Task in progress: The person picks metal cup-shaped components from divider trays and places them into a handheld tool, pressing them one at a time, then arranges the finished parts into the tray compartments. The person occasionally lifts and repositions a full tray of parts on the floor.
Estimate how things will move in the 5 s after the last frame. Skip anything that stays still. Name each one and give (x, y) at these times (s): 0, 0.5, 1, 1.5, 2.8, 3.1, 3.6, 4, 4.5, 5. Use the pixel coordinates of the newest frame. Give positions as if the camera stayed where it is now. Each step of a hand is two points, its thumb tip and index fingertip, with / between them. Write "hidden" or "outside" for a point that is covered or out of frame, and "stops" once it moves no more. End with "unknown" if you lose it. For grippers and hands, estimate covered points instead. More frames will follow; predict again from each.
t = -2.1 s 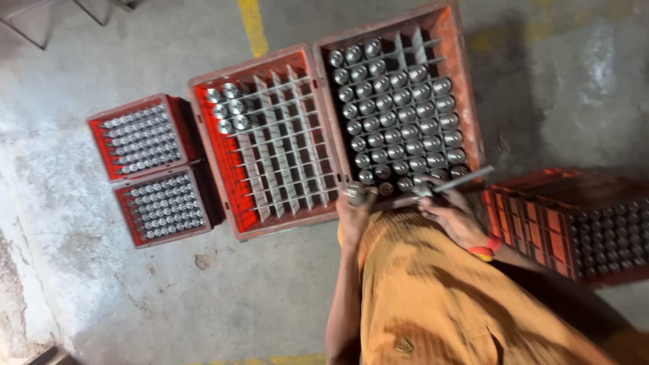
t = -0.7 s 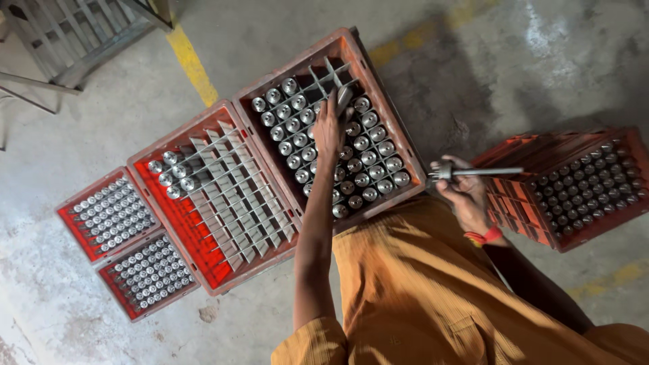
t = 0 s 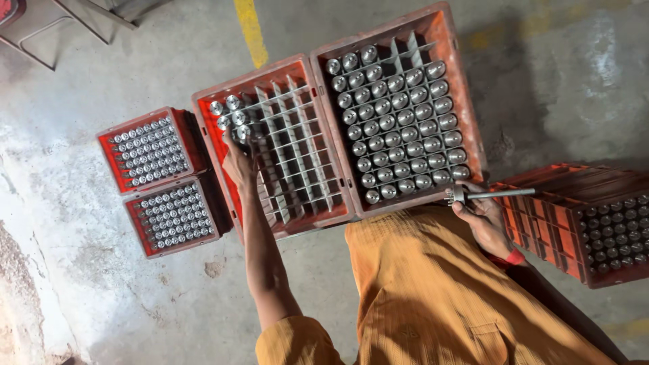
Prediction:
metal pin tool with long handle: (479, 195) (464, 199) (431, 188) (444, 208) (482, 196) (468, 191) (441, 190) (447, 206) (480, 217) (516, 210)
metal cup component: (241, 133) (234, 146) (386, 212) (414, 216) (390, 66) stops
metal cup component: (228, 137) (228, 137) (228, 137) (228, 137) (228, 137) (227, 139) (349, 194) (411, 217) (436, 212) (381, 52)
left hand: (250, 132)/(225, 123) (249, 145)/(228, 142) (406, 214)/(391, 207) (421, 226)/(413, 202) (241, 139)/(214, 126) (234, 127)/(205, 122) (376, 188)/(368, 191) (422, 228)/(413, 203) (433, 226)/(435, 200) (366, 67)/(370, 38)
right hand: (456, 207)/(458, 184) (442, 215)/(442, 190) (411, 217)/(405, 186) (424, 233)/(415, 201) (458, 212)/(459, 183) (446, 211)/(445, 182) (424, 216)/(418, 184) (425, 236)/(416, 204) (448, 240)/(447, 199) (481, 220)/(498, 184)

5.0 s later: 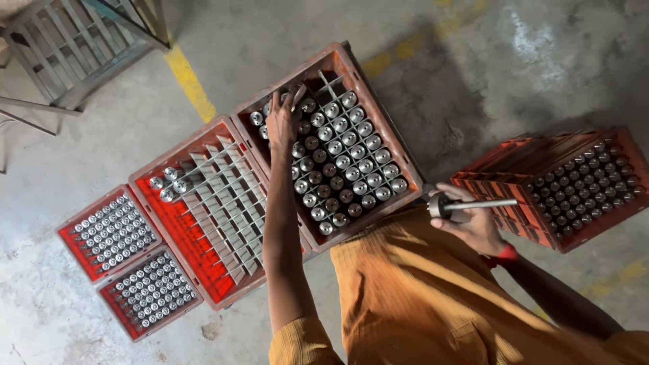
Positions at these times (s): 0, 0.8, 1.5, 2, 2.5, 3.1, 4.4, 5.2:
metal pin tool with long handle: (462, 205) (418, 213) (386, 221) (424, 217) (442, 210) (475, 163) (435, 208) (407, 204)
metal cup component: (180, 187) (186, 183) (334, 239) (387, 237) (404, 221) (329, 116) (323, 98) (323, 98)
metal cup component: (167, 195) (167, 195) (167, 195) (167, 195) (167, 195) (167, 195) (168, 220) (372, 229)
left hand: (296, 106)/(291, 81) (206, 170)/(181, 177) (357, 234)/(348, 231) (405, 243)/(395, 219) (419, 230)/(412, 208) (340, 125)/(322, 106) (183, 210)/(162, 211) (388, 234)/(372, 226)
right hand: (435, 222)/(441, 184) (414, 236)/(401, 209) (379, 254)/(364, 224) (409, 260)/(387, 217) (429, 252)/(416, 180) (459, 163)/(453, 154) (425, 217)/(423, 206) (394, 218)/(391, 210)

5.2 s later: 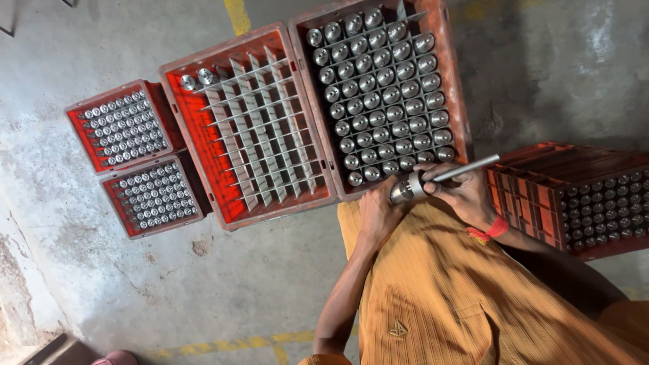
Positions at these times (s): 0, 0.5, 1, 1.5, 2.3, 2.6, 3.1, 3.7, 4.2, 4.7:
metal pin tool with long handle: (444, 175) (453, 178) (503, 154) (510, 169) (462, 187) (454, 182) (473, 190) (450, 182) (438, 186) (442, 195)
metal cup component: (401, 192) (418, 186) (412, 148) (379, 32) (398, 9) stops
metal cup component: (205, 76) (205, 76) (205, 76) (205, 76) (205, 76) (205, 76) (210, 76) (290, 151) (392, 207) (409, 206)
left hand: (413, 201)/(399, 188) (419, 201)/(414, 177) (411, 158)/(402, 138) (371, 39)/(373, 15) (223, 67)/(213, 63) (187, 86)/(182, 87) (228, 69)/(197, 66) (314, 148)/(308, 149) (411, 212)/(397, 199) (415, 220)/(411, 195)
right hand: (425, 187)/(424, 178) (438, 190)/(438, 180) (484, 154)/(485, 148) (496, 169)/(497, 164) (450, 192)/(450, 186) (443, 185)/(440, 183) (461, 195)/(461, 185) (434, 189)/(432, 182) (419, 199)/(418, 189) (427, 211)/(427, 197)

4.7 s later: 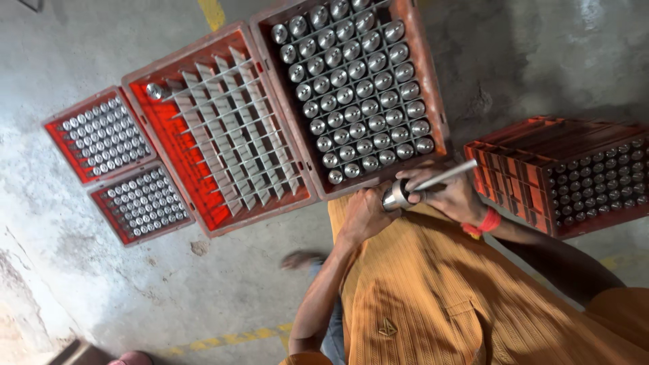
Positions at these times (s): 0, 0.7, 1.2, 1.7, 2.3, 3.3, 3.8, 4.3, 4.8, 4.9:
metal pin tool with long handle: (426, 184) (499, 160) (466, 173) (453, 190) (408, 173) (450, 185) (507, 145) (468, 176) (465, 175) (422, 193)
metal cup component: (391, 199) (388, 11) (393, 10) stops
metal cup component: (154, 91) (154, 91) (154, 91) (153, 90) (351, 191) (409, 199) (367, 83) outside outside outside
left hand: (401, 210)/(396, 185) (376, 29)/outside (188, 92)/(146, 68) (178, 74)/(138, 66) (374, 194)/(365, 184) (415, 207)/(407, 185) (369, 85)/(360, 64) (356, 12)/outside (284, 177)/(282, 153) (272, 181)/(285, 147)
right hand: (412, 201)/(410, 187) (480, 160)/(483, 153) (449, 177)/(448, 170) (439, 192)/(439, 185) (394, 185)/(393, 177) (428, 206)/(425, 191) (484, 147)/(487, 141) (450, 177)/(453, 171) (442, 186)/(429, 197) (392, 196)/(391, 203)

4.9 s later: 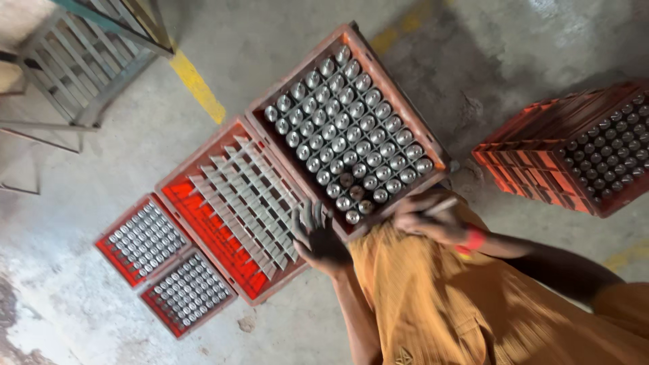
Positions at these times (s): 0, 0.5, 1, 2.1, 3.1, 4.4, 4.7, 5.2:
metal pin tool with long handle: (434, 210) (443, 249) (400, 198) (482, 144) (488, 149) (643, 183) outside outside
red divider crate full of metal cups: (347, 132) (347, 132) (349, 132) (412, 161) (402, 162) (574, 193) (635, 164) outside
left hand: (293, 238)/(297, 205) (356, 263)/(332, 254) (368, 224)/(354, 202) (329, 183)/(319, 187) (327, 161)/(285, 162) (499, 217)/(491, 218) (554, 202)/(556, 207) (595, 188)/(556, 178)
right hand: (406, 221)/(409, 228) (423, 237)/(424, 253) (382, 189)/(378, 190) (465, 156)/(491, 153) (468, 163)/(490, 169) (615, 184)/(633, 185) outside outside/(631, 143)

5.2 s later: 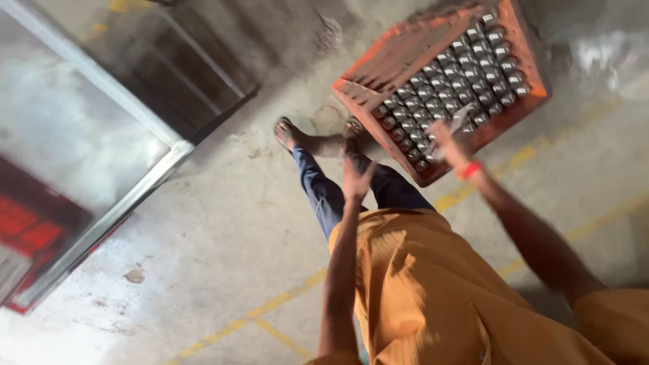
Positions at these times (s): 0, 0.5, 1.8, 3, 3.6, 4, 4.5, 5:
metal pin tool with long handle: (449, 129) (284, 195) (16, 183) (155, 79) (97, 170) (95, 280) (53, 304) (39, 289)
mostly empty red divider crate: (20, 233) (20, 233) outside (89, 99) (114, 101) stops
left hand: (382, 151)/(355, 137) (212, 275)/(224, 234) (189, 264)/(197, 262) (54, 238)/(60, 223) (226, 252)/(236, 250) (199, 301)/(208, 299) (103, 331)/(111, 325) (128, 336)/(133, 330)
right hand: (421, 116)/(412, 101) (269, 204)/(264, 199) (3, 212)/(30, 177) (133, 91)/(166, 92) (74, 176)/(87, 172) (94, 290)/(98, 282) (41, 313)/(67, 306) (31, 302)/(55, 287)

